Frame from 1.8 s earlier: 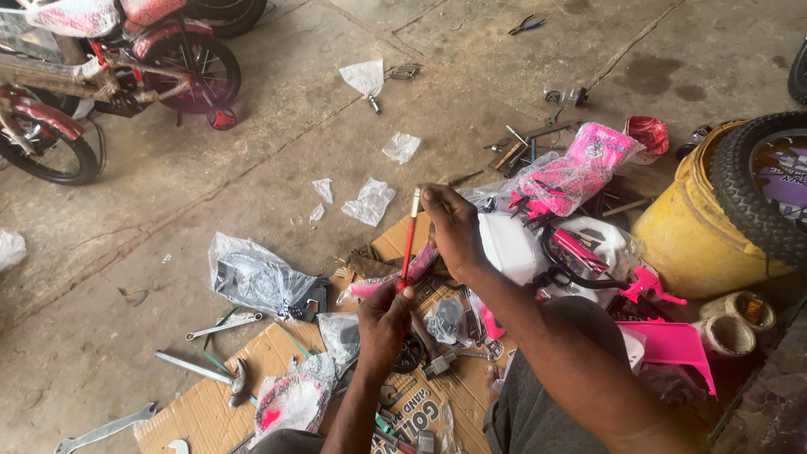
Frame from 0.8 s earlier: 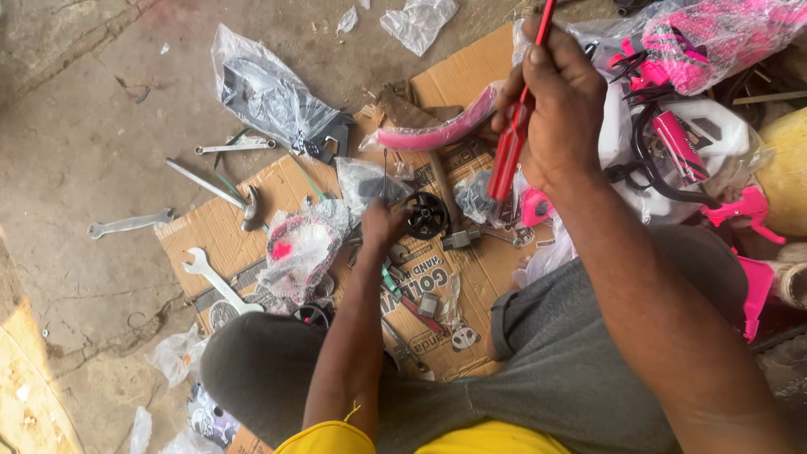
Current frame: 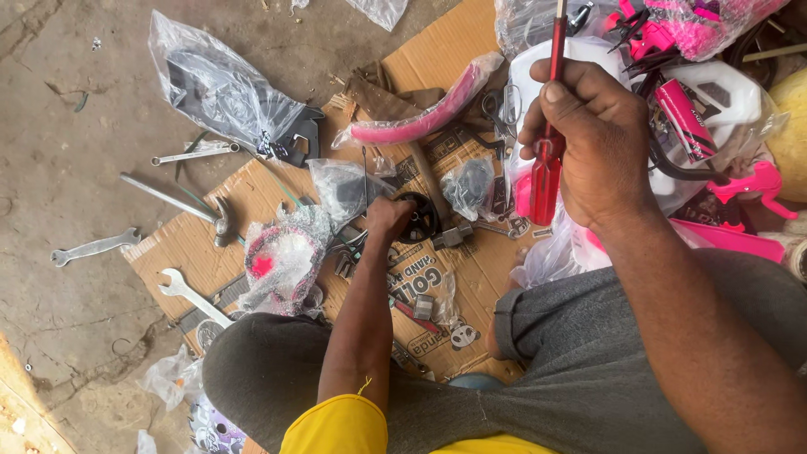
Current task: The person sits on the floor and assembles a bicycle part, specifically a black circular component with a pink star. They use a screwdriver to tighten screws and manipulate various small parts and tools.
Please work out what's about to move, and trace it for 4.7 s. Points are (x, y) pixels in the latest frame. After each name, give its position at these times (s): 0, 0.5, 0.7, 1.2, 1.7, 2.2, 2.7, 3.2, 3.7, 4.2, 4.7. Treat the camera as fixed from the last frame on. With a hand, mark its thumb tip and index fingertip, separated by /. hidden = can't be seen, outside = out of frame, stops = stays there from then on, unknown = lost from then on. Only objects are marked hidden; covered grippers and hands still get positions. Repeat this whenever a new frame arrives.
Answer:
red-handled screwdriver: (552, 111) (522, 132) (475, 202) (465, 197) (478, 159) (516, 190) (497, 211) (499, 184) (498, 177) (503, 177) (493, 170)
black training wheel with bracket: (415, 217) (390, 170) (343, 160) (311, 186) (356, 166) (426, 201) (434, 198) stops
left hand: (410, 205)/(396, 214) (380, 164)/(377, 156) (333, 154)/(321, 134) (314, 178)/(295, 153) (357, 160)/(343, 150) (431, 187)/(425, 178) (433, 195)/(425, 193) (434, 195)/(426, 192) stops
right hand: (550, 88)/(535, 77) (514, 108)/(495, 98) (456, 179)/(440, 163) (463, 205)/(448, 172) (460, 171)/(453, 146) (535, 223)/(528, 190) (532, 229)/(514, 208) (542, 186)/(523, 175) (541, 169)/(518, 164) (541, 172)/(520, 164) (531, 164)/(508, 156)

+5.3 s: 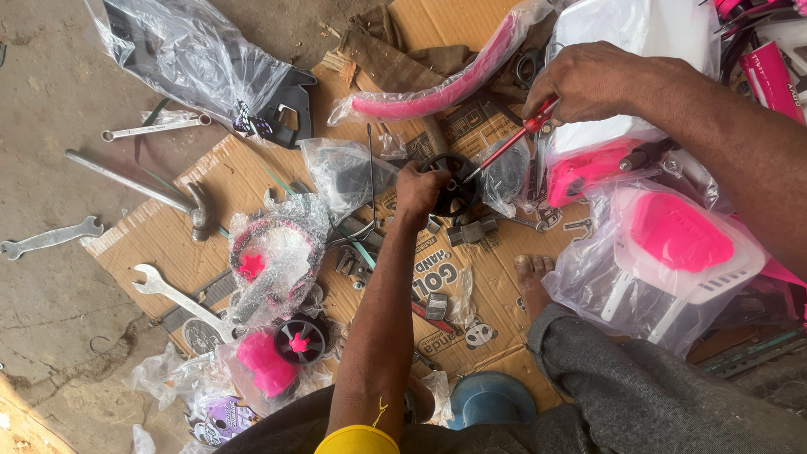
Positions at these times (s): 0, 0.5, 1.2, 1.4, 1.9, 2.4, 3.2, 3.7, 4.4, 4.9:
red-handled screwdriver: (514, 137) (511, 138) (516, 196) (517, 198) (517, 195) (500, 210) (494, 198) (518, 192) (515, 157) (514, 127)
left hand: (450, 174)/(443, 167) (450, 173)/(442, 165) (447, 174)/(435, 168) (446, 175)/(438, 168) (447, 171)/(436, 167) (447, 166)/(439, 163) stops
right hand: (560, 123)/(532, 117) (557, 120)/(529, 115) (556, 220)/(545, 199) (560, 220)/(547, 202) (553, 217)/(550, 199) (530, 248)/(523, 216) (521, 251)/(518, 213) (554, 224)/(539, 194) (570, 148)/(533, 138) (533, 122)/(528, 108)

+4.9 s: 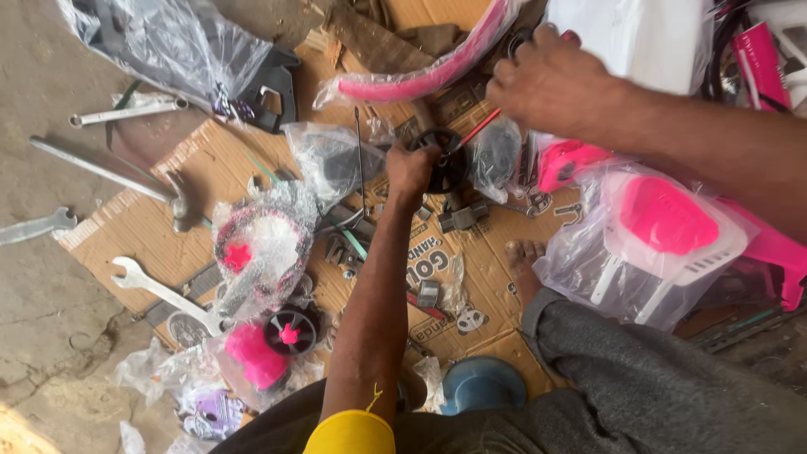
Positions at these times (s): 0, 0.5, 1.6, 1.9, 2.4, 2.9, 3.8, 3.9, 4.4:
red-handled screwdriver: (502, 107) (528, 126) (555, 63) (605, 83) (581, 119) (609, 130) (587, 125) (579, 120) (563, 131)
black training wheel with bracket: (440, 160) (440, 160) (405, 68) (377, 52) (337, 94) (378, 70) (372, 70) stops
left hand: (435, 145)/(425, 142) (437, 146)/(424, 142) (405, 61)/(380, 61) (383, 53)/(341, 51) (340, 109)/(297, 102) (377, 85)/(341, 77) (372, 84)/(332, 75) (369, 82)/(332, 72) (373, 86)/(338, 71)
right hand: (521, 101)/(516, 87) (462, 156)/(468, 148) (441, 115)/(462, 77) (428, 116)/(455, 81) (413, 150)/(422, 87) (414, 171)/(459, 81) (406, 160)/(467, 90) (404, 155)/(461, 88) (429, 118)/(452, 83)

